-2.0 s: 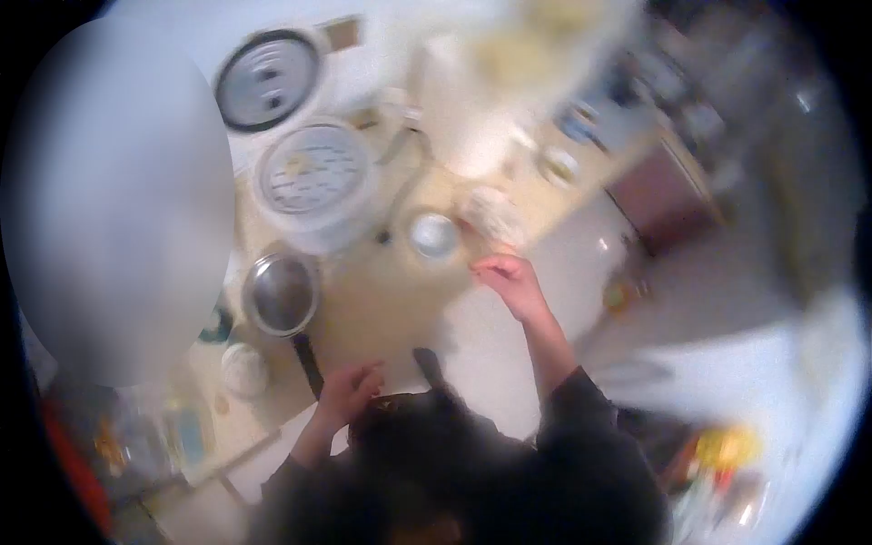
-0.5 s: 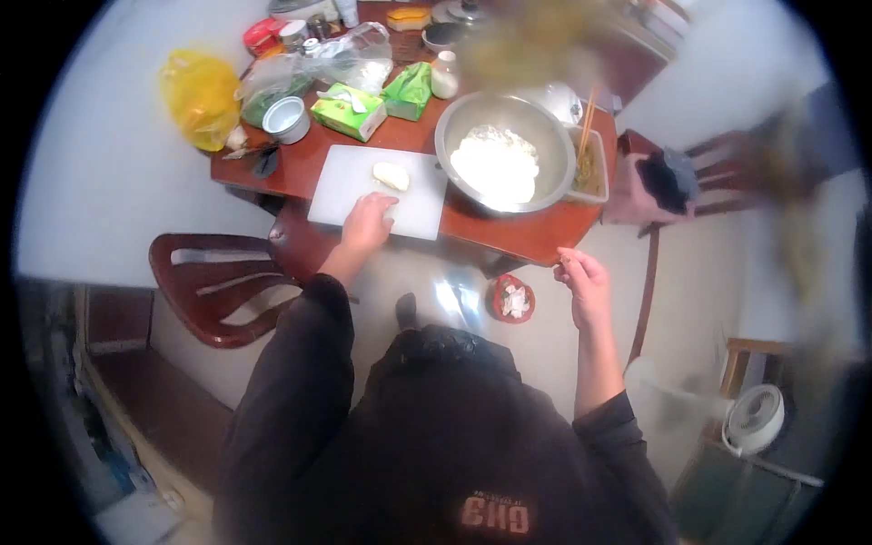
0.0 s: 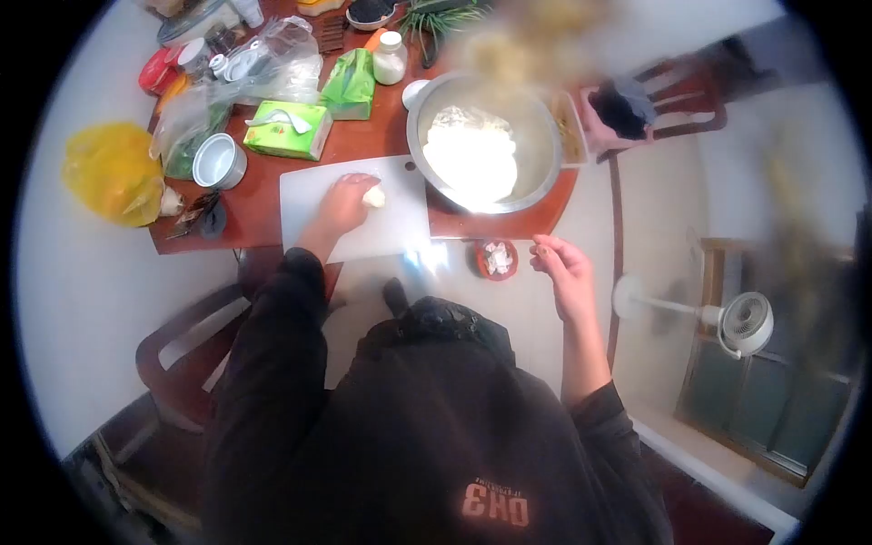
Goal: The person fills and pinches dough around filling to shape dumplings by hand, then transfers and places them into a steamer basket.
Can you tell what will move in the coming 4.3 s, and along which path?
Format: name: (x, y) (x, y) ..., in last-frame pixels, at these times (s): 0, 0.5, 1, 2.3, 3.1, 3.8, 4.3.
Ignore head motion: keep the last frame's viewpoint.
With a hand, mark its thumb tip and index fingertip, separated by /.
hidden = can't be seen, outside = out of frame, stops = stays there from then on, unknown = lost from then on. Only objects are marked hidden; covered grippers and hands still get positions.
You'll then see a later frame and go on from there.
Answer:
piece of white dough: (373, 198) (367, 195) (341, 170) (565, 142) (557, 139) (574, 132) (546, 132)
small lump of white dough: hidden hidden hidden hidden hidden (359, 153) (345, 177)
left hand: (358, 203)/(376, 181) (359, 197)/(364, 182) (339, 173)/(343, 159) (548, 146)/(547, 141) (529, 147)/(524, 140) (374, 144)/(373, 139) (352, 187)/(348, 162)
right hand: (541, 248)/(535, 239) (497, 231)/(491, 219) (490, 225)/(481, 214) (553, 158)/(541, 132) (539, 156)/(539, 147) (572, 134)/(562, 119) (548, 142)/(537, 119)

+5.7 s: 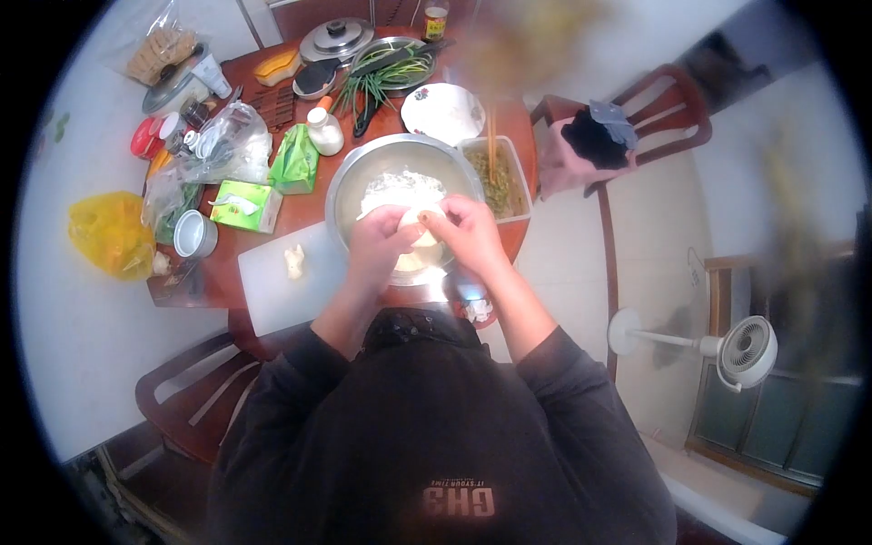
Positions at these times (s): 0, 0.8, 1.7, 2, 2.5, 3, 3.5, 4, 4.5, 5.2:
piece of white dough: (422, 226) (409, 236) (424, 261) (469, 283) (534, 322) (519, 278) (530, 259) (609, 220) (587, 191) (560, 162)
left hand: (417, 228)/(413, 211) (409, 239)/(398, 217) (429, 260)/(430, 244) (466, 278)/(464, 267) (538, 319)/(531, 297) (520, 277)/(519, 264) (531, 262)/(528, 256) (615, 223)/(606, 218) (597, 193)/(586, 188) (561, 160)/(546, 160)
right hand: (427, 221)/(427, 216) (413, 227)/(408, 223) (430, 249)/(429, 246) (476, 270)/(471, 265) (550, 310)/(541, 300) (538, 271)/(525, 262) (538, 244)/(529, 243) (617, 212)/(610, 210) (593, 179)/(582, 176) (562, 148)/(553, 151)

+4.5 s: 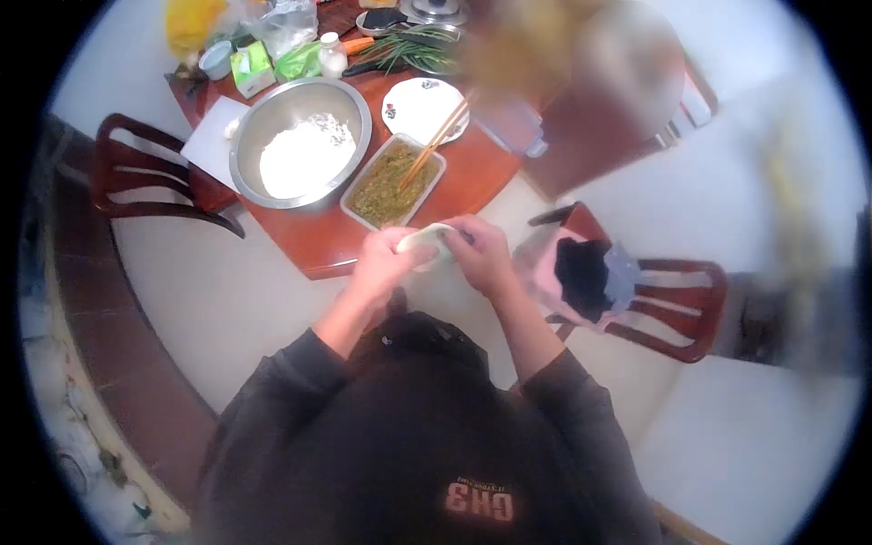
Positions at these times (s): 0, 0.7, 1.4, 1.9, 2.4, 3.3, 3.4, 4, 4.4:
piece of white dough: (428, 243) (429, 193) (436, 194) (411, 220) (411, 216) (403, 204) (407, 210) (408, 199) (413, 197)
left hand: (432, 252)/(433, 240) (432, 193)/(424, 185) (461, 190)/(442, 189) (415, 217)/(405, 207) (414, 220)/(397, 210) (405, 202)/(391, 199) (406, 208)/(390, 201) (402, 197)/(390, 194) (409, 197)/(390, 185)
right hand: (444, 236)/(440, 225) (437, 177)/(430, 176) (440, 179)/(430, 178) (407, 205)/(405, 198) (413, 201)/(403, 199) (404, 187)/(397, 186) (411, 185)/(400, 191) (409, 181)/(397, 181) (412, 176)/(399, 172)

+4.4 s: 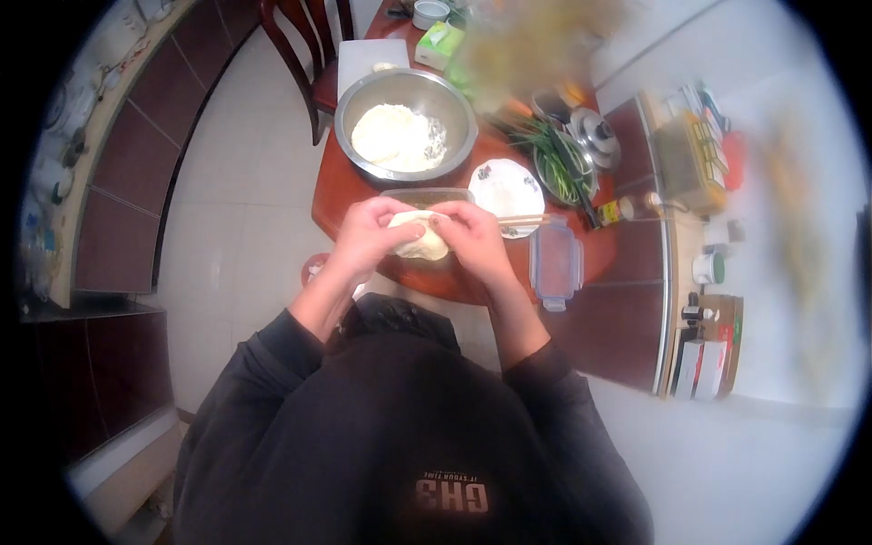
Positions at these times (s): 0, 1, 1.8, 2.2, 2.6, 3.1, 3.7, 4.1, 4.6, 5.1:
piece of white dough: (421, 234) (430, 231) (429, 237) (431, 229) (429, 227) (429, 219) (416, 216) (387, 204) (406, 200) (433, 197)
left hand: (418, 232)/(417, 211) (426, 231)/(424, 217) (430, 230)/(428, 217) (428, 224)/(426, 218) (431, 217)/(425, 209) (419, 215)/(427, 201) (413, 207)/(417, 201) (369, 157)/(393, 152) (393, 190)/(404, 167) (434, 189)/(415, 173)
right hand: (434, 220)/(430, 208) (442, 220)/(437, 214) (447, 221)/(439, 203) (449, 208)/(441, 202) (444, 207)/(440, 202) (449, 202)/(444, 190) (433, 198)/(429, 194) (411, 183)/(405, 181) (434, 189)/(424, 180) (452, 195)/(454, 189)

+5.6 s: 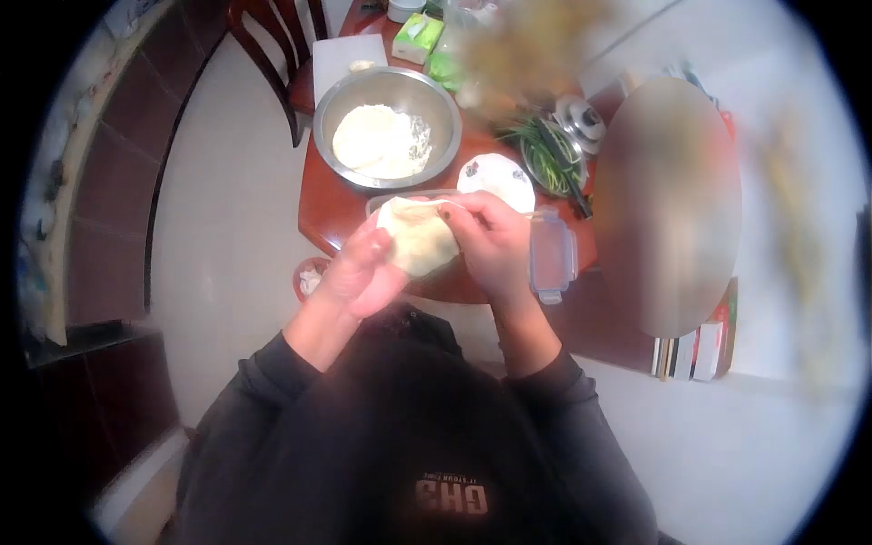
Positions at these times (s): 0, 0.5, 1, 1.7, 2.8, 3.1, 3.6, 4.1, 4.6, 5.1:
piece of white dough: (417, 234) (405, 232) (408, 237) (407, 231) (406, 255) (396, 244) (360, 265) (373, 259) stops
pair of wooden chopsticks: (513, 221) (513, 221) (513, 221) (513, 221) (513, 221) (513, 221) (483, 215) (511, 214) (484, 230) (492, 224)
left hand: (379, 218)/(428, 197) (408, 221)/(413, 210) (391, 203)/(415, 203) (362, 168)/(396, 154) (382, 218)/(418, 220) (365, 210)/(405, 210) (334, 240)/(363, 239) (346, 233)/(375, 233) stops
right hand: (444, 210)/(441, 203) (423, 223)/(419, 197) (428, 208)/(422, 206) (421, 220)/(414, 213) (437, 231)/(416, 183) (441, 221)/(445, 197) (498, 208)/(492, 206) (510, 212)/(505, 211) (483, 228)/(478, 228) (497, 220)/(498, 219)

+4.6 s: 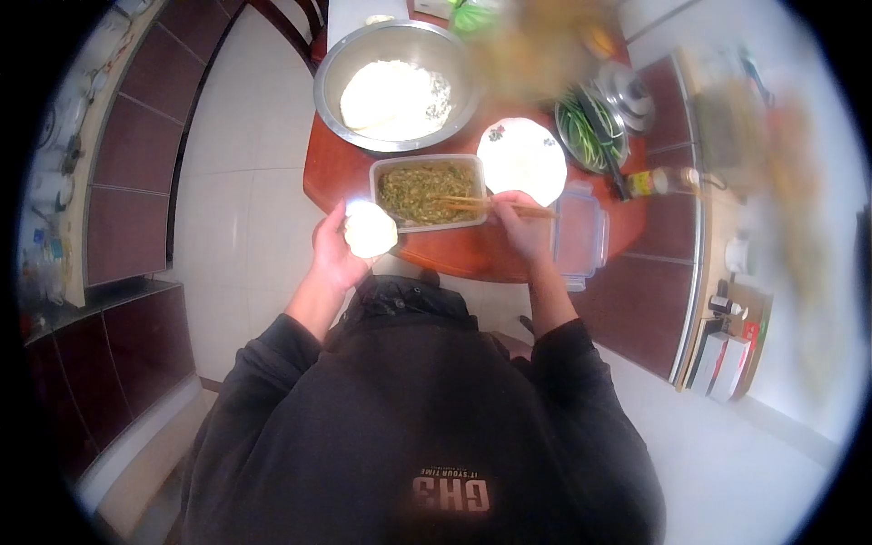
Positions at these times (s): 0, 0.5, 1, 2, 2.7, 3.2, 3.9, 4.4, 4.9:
piece of white dough: (369, 229) (368, 230) (369, 228) (365, 223) (366, 208) (380, 206) (401, 205) (394, 207) (387, 214)
pair of wooden chopsticks: (496, 206) (506, 200) (499, 201) (483, 202) (512, 210) (517, 213) (486, 213) (514, 219) (524, 219)
left hand: (339, 203)/(373, 203) (339, 203)/(372, 203) (337, 202)/(372, 202) (334, 196)/(366, 197) (338, 181)/(368, 181) unknown
right hand: (497, 202)/(492, 202) (515, 195)/(516, 194) (520, 199)/(519, 195) (498, 197)/(497, 195) (530, 203)/(528, 202) (534, 207)/(528, 203) (508, 205)/(503, 202) (531, 207)/(533, 205) (551, 204)/(550, 199)

